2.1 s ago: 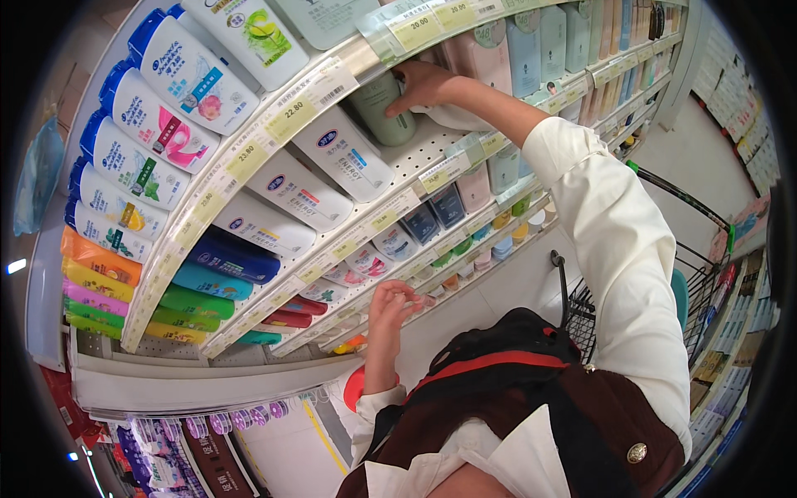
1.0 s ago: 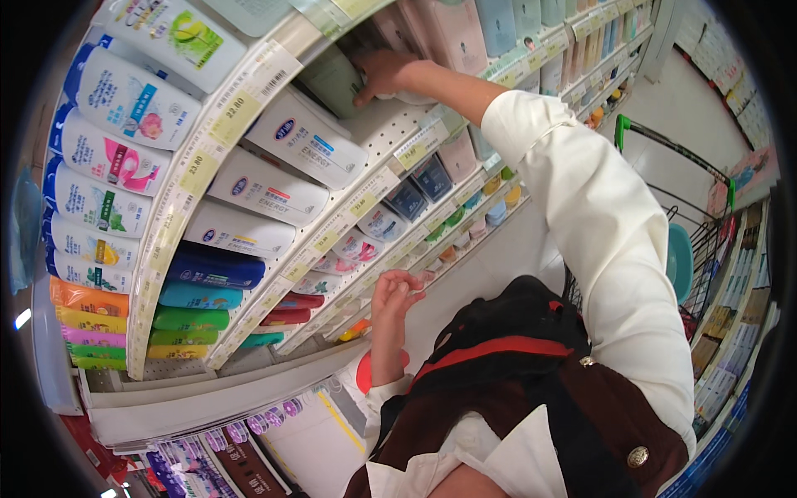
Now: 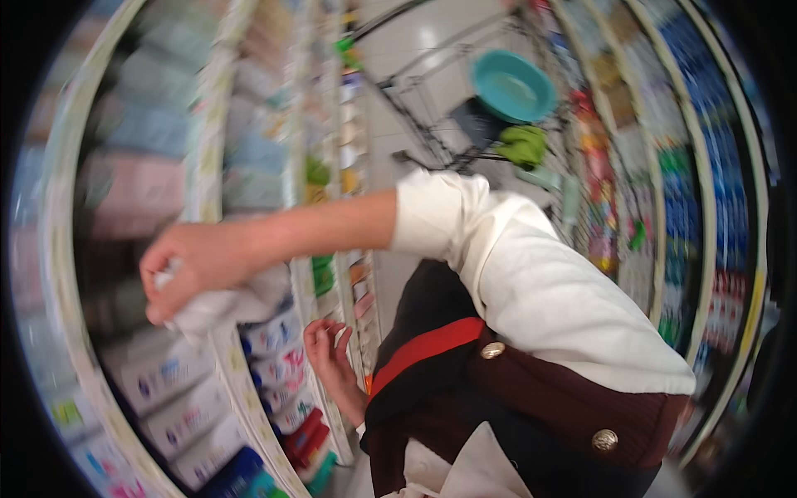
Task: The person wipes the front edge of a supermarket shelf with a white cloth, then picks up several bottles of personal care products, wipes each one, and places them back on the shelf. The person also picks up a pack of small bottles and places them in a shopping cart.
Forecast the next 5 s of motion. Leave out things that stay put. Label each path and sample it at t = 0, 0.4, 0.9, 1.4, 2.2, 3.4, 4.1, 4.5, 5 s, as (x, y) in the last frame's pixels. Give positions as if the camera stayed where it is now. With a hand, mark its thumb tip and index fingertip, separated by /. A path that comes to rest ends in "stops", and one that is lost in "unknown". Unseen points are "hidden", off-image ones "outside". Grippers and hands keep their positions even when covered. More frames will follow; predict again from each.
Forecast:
white cloth: (224, 305) (562, 216) (552, 194) (554, 195) (372, 287) (315, 204) (349, 273) (434, 236) (369, 285)
pale green pump bottle: (538, 178) (538, 178) (521, 177) (521, 195) (397, 193) (378, 287) (406, 327) (384, 299) (407, 332)
left hand: (320, 330)/(321, 322) (391, 235)/(393, 231) (432, 213)/(431, 212) (440, 216)/(439, 214) (354, 208)/(407, 186) (332, 296)/(390, 256) (395, 357)/(433, 298) (397, 341)/(374, 282) (398, 360)/(397, 298)
right hand: (167, 326)/(169, 310) (559, 214)/(552, 197) (527, 174)/(527, 170) (526, 215)/(523, 188) (404, 317)/(387, 307) (355, 167)/(325, 181) (434, 308)/(365, 245) (421, 246)/(405, 204) (366, 289)/(356, 271)

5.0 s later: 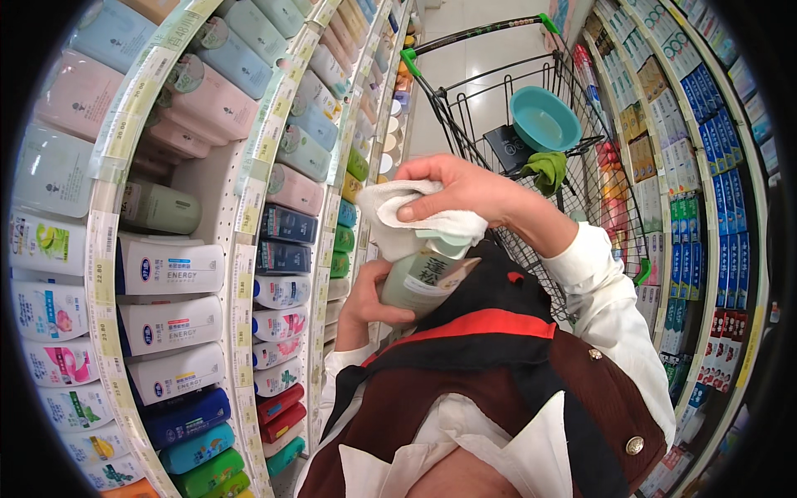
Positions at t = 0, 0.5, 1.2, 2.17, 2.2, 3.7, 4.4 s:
white cloth: (405, 214) (391, 203) (380, 256) (306, 201) (301, 198) (279, 182) (575, 272)
pale green pump bottle: (426, 274) (365, 217) (309, 218) (208, 202) (203, 196) (166, 210) (166, 210)
left hand: (406, 319)/(417, 263) (315, 225)/(361, 193) (274, 247)/(304, 195) (252, 263)/(242, 236) (256, 266)/(244, 242) (314, 268)/(312, 254) (481, 212)/(481, 210)
right hand: (404, 213)/(396, 203) (392, 228)/(381, 188) (414, 287)/(392, 288) (238, 221)/(237, 208) (226, 215)/(227, 202) (233, 190)/(215, 173) (573, 259)/(587, 258)

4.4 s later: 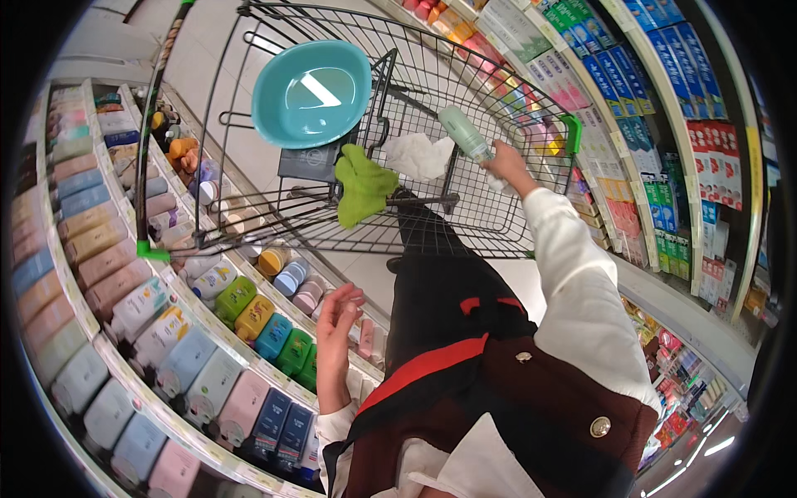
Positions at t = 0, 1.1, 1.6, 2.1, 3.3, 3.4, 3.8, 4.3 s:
white cloth: (494, 174) (489, 177) (329, 438) (309, 497) (359, 494) (325, 484) (309, 467) (317, 485)
pale green pump bottle: (464, 132) (427, 266) (290, 367) (364, 430) (373, 436) (348, 437) (309, 443) (297, 434)
left hand: (351, 303)/(350, 285) (369, 280)/(411, 257) (303, 408)/(306, 361) (389, 466)/(365, 406) (375, 460)/(357, 412) (372, 465)/(358, 419) (337, 462)/(306, 425) (335, 440)/(290, 452)
right hand: (482, 166)/(494, 147) (459, 257)/(408, 264) (369, 433)/(356, 448) outside/(274, 480) (329, 491)/(326, 483) (295, 472)/(294, 469) (294, 469)/(282, 465) (303, 490)/(289, 480)

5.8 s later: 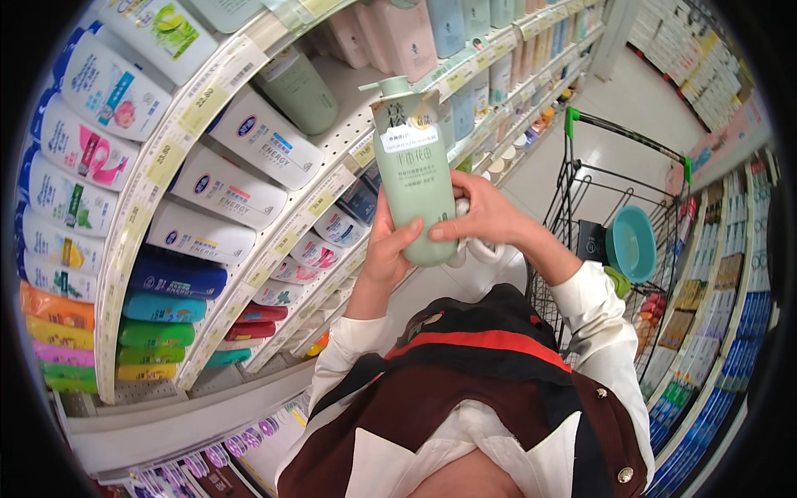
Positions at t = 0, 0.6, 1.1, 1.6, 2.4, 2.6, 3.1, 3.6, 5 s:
white cloth: (476, 243) (414, 149) (388, 131) (390, 132) (379, 135) (378, 134) (393, 125) (528, 280) (548, 277)
pale green pump bottle: (415, 178) (337, 105) (315, 97) (320, 99) (305, 100) (305, 100) (298, 100) stops
pink pump bottle: (406, 35) (406, 35) (406, 35) (406, 35) (406, 35) (406, 35) (406, 35) (406, 35) (565, 198)
left hand: (420, 217)/(409, 172) (366, 169)/(324, 136) (340, 160)/(314, 129) (309, 83)/(283, 59) (335, 193)/(324, 175) (339, 194)/(325, 177) (347, 195)/(335, 177) (407, 72)/(363, 54) (537, 230)/(527, 194)
right hand: (433, 237)/(420, 186) (357, 143)/(349, 110) (344, 129)/(342, 85) (343, 134)/(332, 87) (339, 132)/(335, 91) (341, 130)/(336, 90) (358, 122)/(355, 87) (521, 260)/(521, 251) (534, 250)/(533, 211)

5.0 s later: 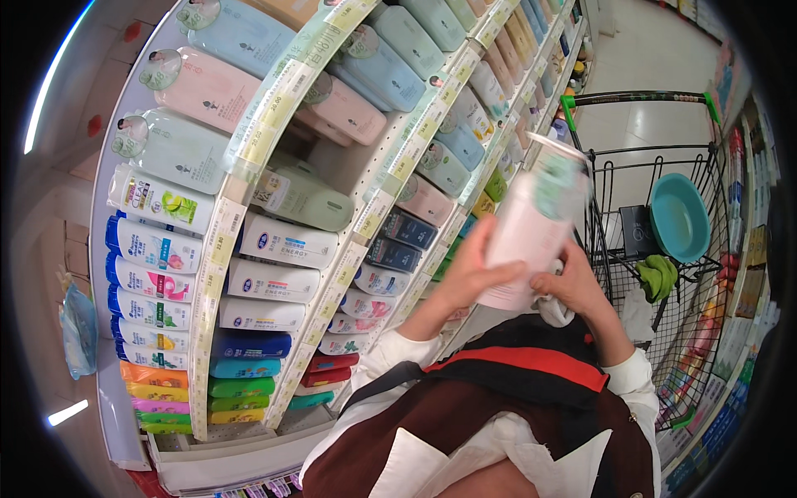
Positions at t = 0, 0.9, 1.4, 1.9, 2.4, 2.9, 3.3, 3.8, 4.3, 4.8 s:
white cloth: (553, 303) (614, 339) (624, 360) (651, 346) (640, 358) (635, 369) (643, 370) (635, 357) (630, 368) (624, 380)
pink pump bottle: (533, 228) (651, 293) (668, 327) (678, 330) (667, 349) (683, 342) stops
pink pump bottle: (345, 108) (343, 128) (495, 239) (607, 303) (636, 315) (644, 332) (675, 352) (663, 348) (665, 345) (667, 342)
left hand: (520, 265)/(512, 226) (334, 112)/(328, 108) (484, 248)/(490, 204) (592, 322)/(615, 292) (610, 325)/(630, 305) (615, 347)/(634, 320) (628, 332)/(643, 308) (607, 303)/(618, 286) (584, 253)/(587, 238) (338, 115)/(305, 129)
right hand: (529, 280)/(530, 237) (639, 308)/(649, 288) (640, 335)/(654, 320) (662, 328)/(676, 331) (655, 347)/(666, 354) (622, 364)/(646, 333) (653, 350)/(666, 351) (649, 347)/(660, 357) (641, 358)/(644, 361) (641, 362)/(642, 362)

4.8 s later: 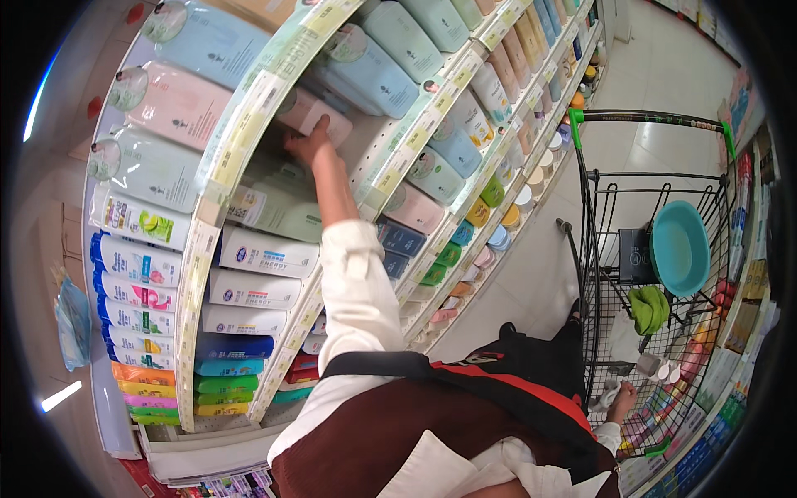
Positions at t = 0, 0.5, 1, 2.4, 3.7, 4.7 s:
white cloth: (605, 398) (611, 379) (583, 365) hidden (616, 382) (606, 439)
pink pump bottle: (313, 118) (322, 120) (520, 272) hidden hidden (663, 395)
pink pump bottle: hidden hidden (307, 113) (307, 113) (339, 155) (633, 421)
left hand: (328, 116)/(293, 128) (320, 104)/(316, 109) (493, 302)/(505, 259) (474, 178)/(473, 164) (326, 157)/(337, 141) (570, 351)/(587, 339)
right hand: (625, 382)/(626, 383) (628, 364)/(629, 363) (604, 351)/(609, 326) (639, 416)/(643, 415) (631, 360)/(635, 354) (623, 423)/(640, 429)

